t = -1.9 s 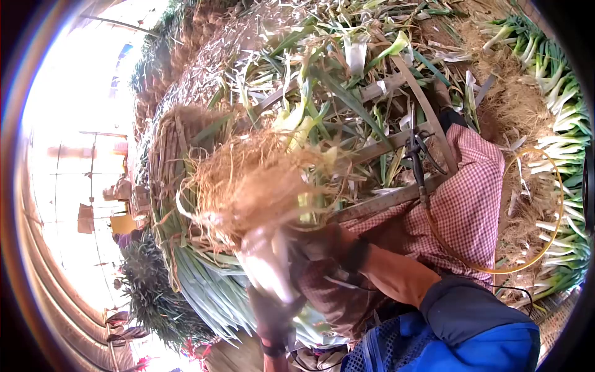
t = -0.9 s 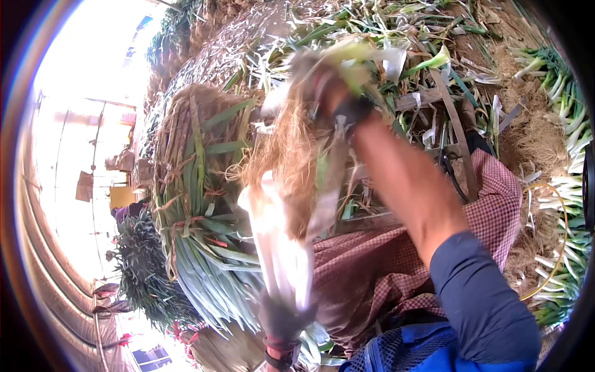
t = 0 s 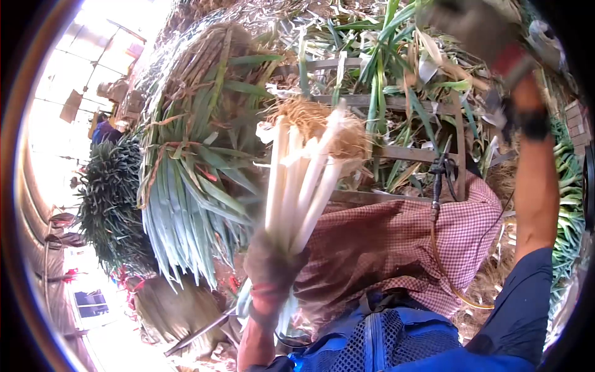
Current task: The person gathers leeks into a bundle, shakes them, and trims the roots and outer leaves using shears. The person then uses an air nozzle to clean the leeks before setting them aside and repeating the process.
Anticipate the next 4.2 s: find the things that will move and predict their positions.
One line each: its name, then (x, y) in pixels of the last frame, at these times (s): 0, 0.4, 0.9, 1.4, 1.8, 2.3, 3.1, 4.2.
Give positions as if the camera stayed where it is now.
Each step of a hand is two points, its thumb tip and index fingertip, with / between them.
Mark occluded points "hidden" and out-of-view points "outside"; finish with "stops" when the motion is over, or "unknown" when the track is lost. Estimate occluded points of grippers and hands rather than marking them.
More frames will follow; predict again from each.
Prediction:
bunch of peeled leeks: (286, 228) (314, 226) (357, 225) (372, 222) (363, 230) (335, 231) (355, 220) hidden
stripped outer leek leaves: (395, 51) (376, 81) stops
left hand: (310, 248)/(268, 221) (326, 247)/(291, 212) (355, 237)/(342, 209) (366, 233)/(364, 208) (369, 229)/(360, 198) (419, 292)/(423, 255) (420, 237)/(431, 224) unknown
right hand: (416, 17)/(413, 5) (447, 52)/(448, 52) (434, 72)/(443, 81) (435, 114)/(431, 109) (441, 192)/(413, 122) (429, 235)/(404, 187) (451, 257)/(434, 201) unknown

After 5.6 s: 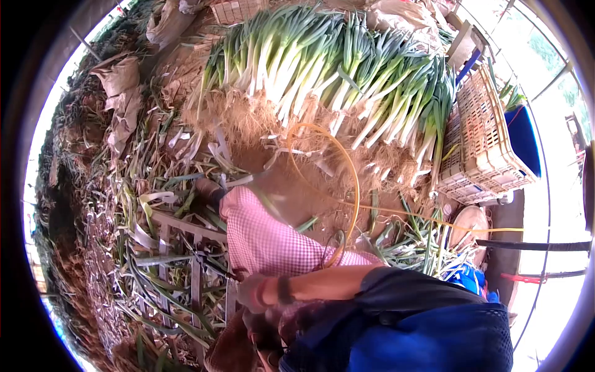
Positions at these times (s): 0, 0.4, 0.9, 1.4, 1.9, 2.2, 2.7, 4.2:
black air nozzle with yellow hose: (216, 265) (218, 270) (214, 337) (230, 334) (216, 308) (219, 299) (225, 291) (213, 294)
bundle of unpeeled leeks: outside outside outside outside outside outside outside (194, 365)
left hand: (244, 290)/(244, 283) (245, 310)/(245, 302) (216, 347)/(212, 338) (230, 342)/(222, 332) (197, 361)/(192, 358) (203, 340)/(198, 353) (154, 356)/(148, 358) outside/(230, 369)
right hand: (253, 304)/(250, 298) (247, 288)/(243, 279) (246, 347)/(245, 343) (256, 361)/(221, 347) (225, 328)/(217, 312) (225, 322)/(215, 306) (228, 315)/(220, 302) (217, 323)/(206, 308)

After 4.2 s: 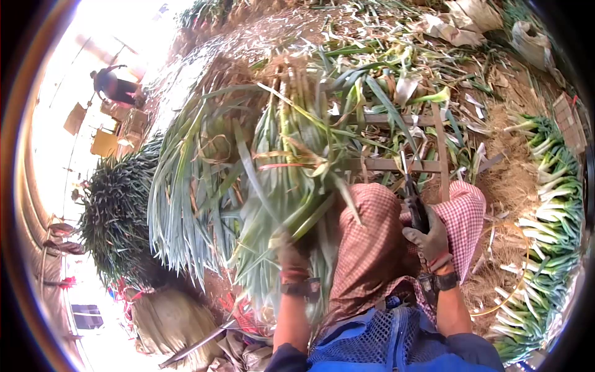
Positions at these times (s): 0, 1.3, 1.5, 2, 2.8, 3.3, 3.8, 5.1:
black air nozzle with yellow hose: (416, 206) hidden hidden hidden hidden (402, 214) stops
long knife with wooden handle: (490, 163) (490, 163) (490, 163) (490, 163) (493, 160) (472, 123) (467, 175) (333, 230)
bundle of unpeeled leeks: (288, 172) (282, 141) (294, 135) (280, 186) stops
left hand: (279, 225)/(296, 217) (305, 206)/(295, 192) (309, 206)/(299, 191) (318, 202)/(307, 190) (309, 205)/(297, 195) (299, 209)/(286, 199) (399, 195)/(389, 164) (324, 213)/(326, 205)
right hand: (406, 227)/(412, 208) (431, 276)/(428, 273) (428, 280)/(422, 277) (479, 231)/(478, 232) (479, 167)/(479, 169) (479, 149)/(478, 150) (507, 160)/(503, 156) (346, 252)/(341, 256)

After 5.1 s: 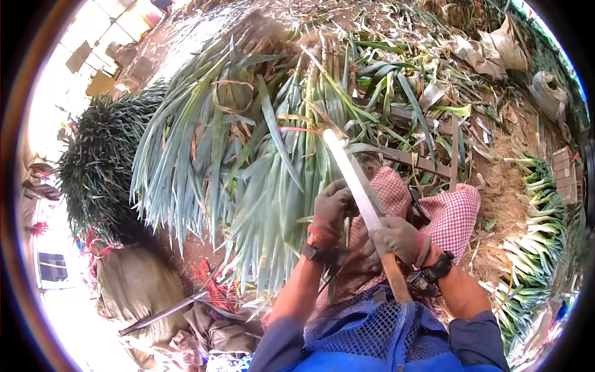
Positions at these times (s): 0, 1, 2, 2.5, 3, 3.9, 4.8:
black air nozzle with yellow hose: (416, 206) (416, 206) (416, 206) (416, 206) (416, 206) (407, 199) (404, 200)
long knife with wooden handle: (363, 205) (462, 181) (350, 182) (447, 171) hidden hidden hidden
bundle of unpeeled leeks: (293, 153) (293, 153) (293, 153) (293, 153) (302, 151) (307, 133) (308, 163)
single thin leek: (333, 82) (333, 82) (333, 82) (333, 82) (333, 82) (337, 90) (297, 183)
left hand: (349, 187)/(352, 180) (371, 170)/(371, 164) (323, 151)/(328, 152) (383, 150)/(383, 147) (341, 202)/(317, 178) (352, 109)/(336, 111) (211, 220)/(212, 212)
right hand: (373, 230)/(363, 234) (469, 226)/(465, 224) (360, 195)/(359, 205) (459, 214)/(453, 212) (448, 205)/(452, 194) (401, 225)/(409, 212) (398, 223)/(400, 213)

